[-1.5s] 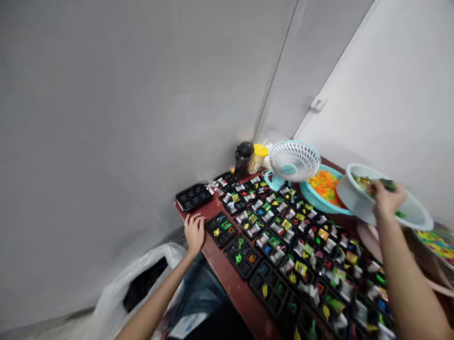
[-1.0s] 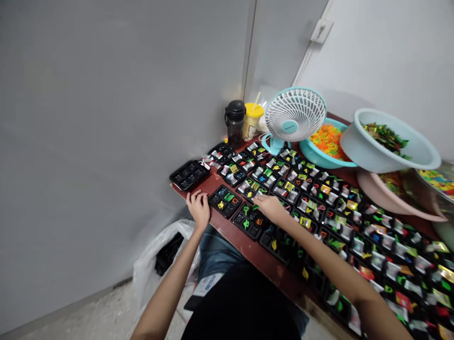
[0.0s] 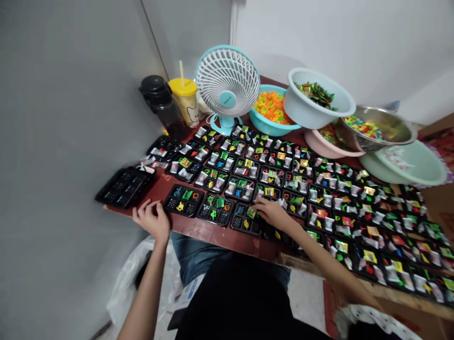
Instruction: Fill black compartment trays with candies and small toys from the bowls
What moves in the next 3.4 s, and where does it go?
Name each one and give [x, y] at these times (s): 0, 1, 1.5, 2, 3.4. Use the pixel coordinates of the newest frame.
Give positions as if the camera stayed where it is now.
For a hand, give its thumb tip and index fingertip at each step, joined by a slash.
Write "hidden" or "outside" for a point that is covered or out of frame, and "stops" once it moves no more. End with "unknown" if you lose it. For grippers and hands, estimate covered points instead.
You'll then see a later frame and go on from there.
left hand: [158, 204]/[162, 202] [161, 203]/[163, 201] [161, 204]/[163, 202] [161, 204]/[163, 202] [155, 162]/[155, 152]
right hand: [260, 211]/[253, 209] [256, 216]/[249, 213] [251, 214]/[246, 212] [252, 209]/[251, 204] [313, 265]/[314, 260]

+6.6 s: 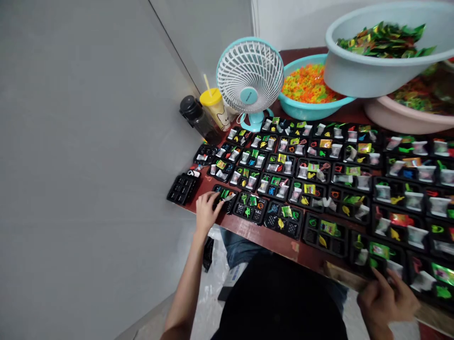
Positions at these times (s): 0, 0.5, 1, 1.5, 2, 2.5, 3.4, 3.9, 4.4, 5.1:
small white candy packet: hidden [228, 203] [230, 200] [230, 194] [230, 193] [224, 202] stops
left hand: [223, 202]/[219, 192] [227, 207]/[226, 206] [232, 205]/[223, 201] [230, 198]/[227, 201] [236, 192]/[227, 195] [226, 202]/[221, 202] [224, 209]/[222, 207] [209, 193]/[210, 191] [204, 168]/[202, 165] [201, 159]/[199, 156]

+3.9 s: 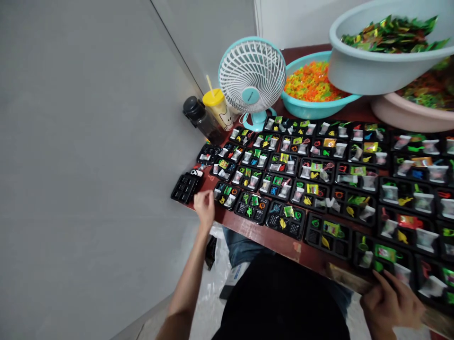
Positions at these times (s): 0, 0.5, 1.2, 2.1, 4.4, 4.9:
left hand: [212, 192]/[213, 190] [207, 167]/[205, 164] [203, 158]/[202, 155] [242, 205]/[238, 201] unknown

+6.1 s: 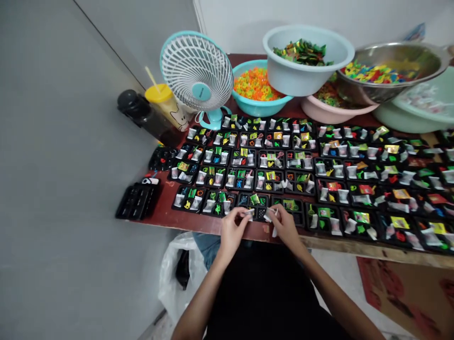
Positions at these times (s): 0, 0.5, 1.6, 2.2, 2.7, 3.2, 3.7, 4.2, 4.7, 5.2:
small white candy packet: [179, 199] [179, 199] [179, 199] [179, 199] [179, 199] [179, 199] [179, 199] [182, 200] [181, 203] [187, 205]
small white candy packet: [196, 203] [196, 203] [196, 203] [196, 203] [196, 203] [196, 203] [196, 203] [199, 202] [199, 204] [205, 207]
small white candy packet: [209, 205] [209, 205] [209, 205] [209, 205] [209, 205] [209, 205] [209, 205] [212, 205] [212, 207] [218, 208]
bunch of white candy packets: [271, 216] [272, 210] [299, 217] [298, 216] [300, 214] [299, 214] [299, 214] hidden hidden hidden
left hand: [249, 215]/[248, 212] [244, 207]/[242, 200] [281, 227]/[282, 215] [277, 218]/[282, 210] [280, 208]/[287, 200] [196, 197]/[190, 188] [173, 205]/[171, 197] [178, 205]/[175, 198] [177, 208]/[175, 200] [179, 209]/[179, 201]
right hand: [268, 213]/[268, 215] [268, 209]/[268, 202] [309, 208]/[306, 203] [300, 218]/[298, 212] [302, 214]/[300, 205] [319, 228]/[316, 225] [306, 225]/[303, 223] [298, 225]/[294, 223] [293, 229]/[291, 227] [298, 226]/[299, 229]

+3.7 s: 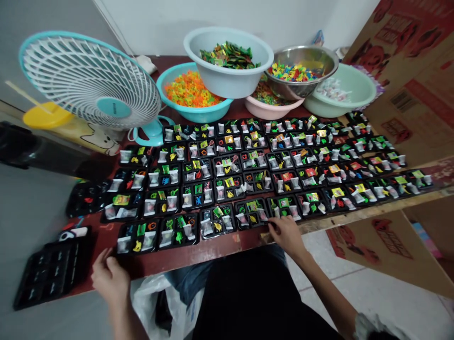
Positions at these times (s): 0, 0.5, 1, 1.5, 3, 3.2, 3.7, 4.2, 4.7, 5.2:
black compartment tray: [138, 237] [142, 238] [143, 241] [150, 241] [175, 232] [175, 233] [184, 231] [201, 227] [216, 223] [215, 225]
black compartment tray: [177, 230] [183, 230] [183, 231] [190, 230] [212, 222] [212, 223] [220, 221] [235, 216] [249, 213] [249, 216]
black compartment tray: [217, 222] [220, 221] [219, 221] [226, 220] [246, 213] [247, 216] [254, 216] [266, 212] [277, 208] [280, 210]
black compartment tray: [252, 214] [253, 214] [253, 217] [260, 217] [279, 211] [279, 211] [284, 210] [297, 205] [309, 203] [309, 205]
black compartment tray: [284, 208] [284, 208] [284, 208] [284, 208] [309, 205] [309, 204] [314, 203] [325, 200] [336, 199] [335, 199]
black compartment tray: [311, 203] [311, 203] [311, 203] [311, 203] [335, 201] [335, 200] [338, 199] [349, 196] [361, 196] [358, 195]
green candy packet: [141, 230] [145, 230] [146, 233] [153, 233] [177, 224] [177, 225] [186, 223] [202, 219] [217, 215] [215, 217]
green candy packet: [181, 222] [185, 222] [185, 222] [191, 221] [213, 214] [213, 215] [221, 212] [236, 207] [249, 205] [249, 208]
green candy packet: [218, 212] [221, 212] [220, 212] [227, 210] [247, 204] [248, 208] [255, 208] [268, 204] [278, 200] [280, 201]
small white candy packet: [124, 245] [129, 246] [129, 249] [137, 249] [164, 240] [163, 241] [173, 239] [190, 235] [207, 230] [205, 232]
small white candy packet: [149, 240] [155, 239] [156, 241] [163, 242] [187, 233] [187, 234] [197, 233] [212, 228] [228, 224] [226, 225]
small white candy packet: [166, 238] [172, 237] [172, 239] [179, 238] [203, 229] [202, 229] [211, 227] [226, 221] [241, 219] hidden
left hand: [115, 257]/[110, 247] [123, 255]/[118, 246] [123, 259]/[119, 249] [126, 260]/[124, 249] [151, 246]/[148, 237] [151, 248]/[150, 238] [163, 246]/[163, 236] [178, 238]/[178, 230] [199, 235]/[199, 227] [194, 237]/[195, 229]
right hand: [271, 224]/[268, 222] [264, 227]/[260, 225] [261, 232]/[259, 230] [265, 228]/[266, 229] [256, 228]/[253, 223] [254, 231]/[251, 229] [260, 231]/[259, 228] [272, 221]/[273, 224] [282, 215]/[283, 220] [253, 231]/[250, 230]

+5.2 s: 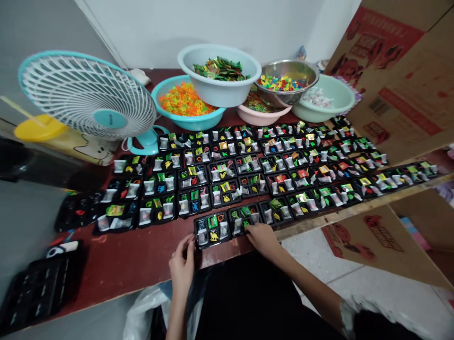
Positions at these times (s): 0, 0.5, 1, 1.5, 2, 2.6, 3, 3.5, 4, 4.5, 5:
black compartment tray: [212, 230] [225, 227] [246, 220] [255, 218] [265, 213] [281, 209] [280, 209] [279, 209] [275, 209] [274, 209] [270, 210]
black compartment tray: [245, 219] [257, 216] [278, 211] [294, 208] [301, 204] [316, 200] [312, 201] stops
black compartment tray: [276, 212] [285, 207] [304, 202] [320, 199] [325, 197] [340, 194] [336, 194] stops
black compartment tray: [302, 204] [310, 201] [328, 197] [342, 194] [347, 192] [363, 189] [359, 190] stops
black compartment tray: [326, 197] [333, 194] [350, 191] hidden hidden hidden hidden hidden hidden hidden hidden
black compartment tray: [346, 193] [354, 189] [372, 186] hidden hidden hidden hidden hidden hidden hidden hidden
green candy packet: [212, 222] [225, 220] [246, 213] [256, 212] [266, 208] hidden hidden hidden hidden hidden hidden
green candy packet: [245, 212] [255, 209] [274, 203] hidden hidden hidden hidden hidden hidden hidden hidden
small white candy packet: [203, 237] [216, 234] [237, 226] [248, 223] [259, 218] hidden hidden hidden hidden hidden hidden
small white candy packet: [223, 230] [236, 227] [257, 221] [267, 219] [277, 214] hidden hidden hidden hidden hidden hidden
left hand: [192, 243]/[192, 236] [205, 237]/[206, 230] [230, 228]/[231, 222] [237, 224]/[238, 218] [239, 226]/[241, 221] stops
right hand: [250, 234]/[247, 233] [258, 231]/[257, 229] [276, 224]/[276, 221] [241, 239]/[240, 236] [250, 231]/[254, 233] [268, 224]/[272, 226] [267, 224]/[271, 227] [265, 225]/[269, 227] [261, 227]/[264, 227] [259, 226]/[263, 227] [254, 228]/[256, 227]

